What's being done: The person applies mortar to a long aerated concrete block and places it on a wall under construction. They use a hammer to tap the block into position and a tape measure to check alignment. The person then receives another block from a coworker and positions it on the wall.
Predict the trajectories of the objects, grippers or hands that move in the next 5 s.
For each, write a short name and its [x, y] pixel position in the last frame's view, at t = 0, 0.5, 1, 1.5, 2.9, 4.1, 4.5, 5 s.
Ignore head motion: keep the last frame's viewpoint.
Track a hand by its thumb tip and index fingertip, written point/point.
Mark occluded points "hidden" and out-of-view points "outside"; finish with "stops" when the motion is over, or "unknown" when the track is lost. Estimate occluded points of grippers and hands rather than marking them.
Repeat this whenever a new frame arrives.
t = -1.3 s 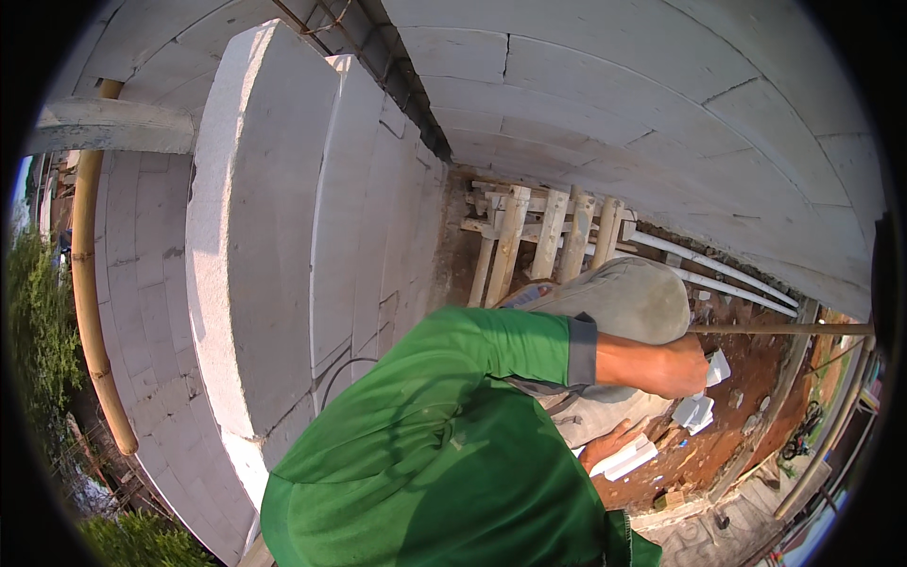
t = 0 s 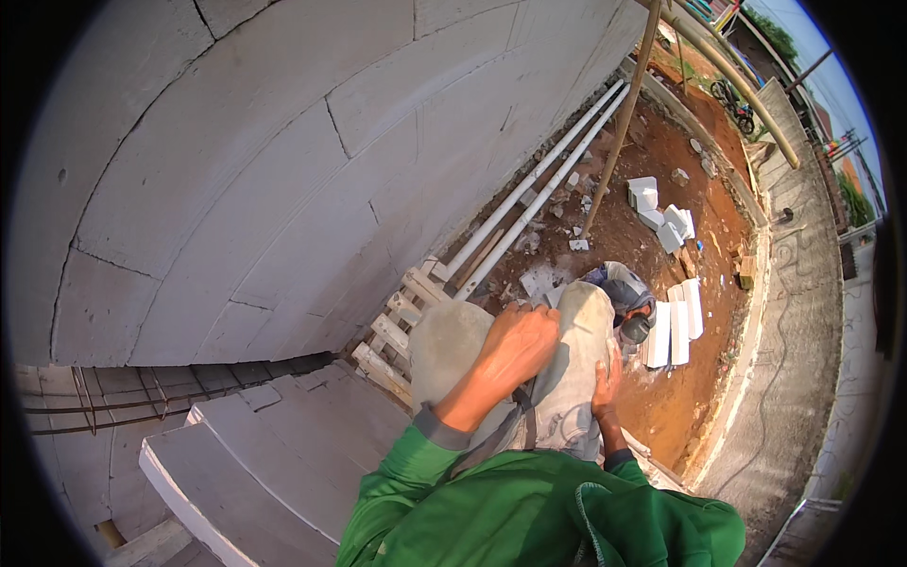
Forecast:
left hand: [554, 336]/[544, 325] [550, 353]/[542, 341] [552, 367]/[549, 351] [537, 370]/[531, 353] [536, 366]/[529, 346] [535, 366]/[528, 348] [533, 366]/[527, 348] [535, 367]/[534, 345]
right hand: [602, 364]/[612, 344] [621, 383]/[609, 372] [624, 403]/[601, 391] [666, 354]/[635, 341] [522, 294]/[533, 284] [518, 298]/[528, 286] [522, 296]/[530, 286] [534, 298]/[535, 295]

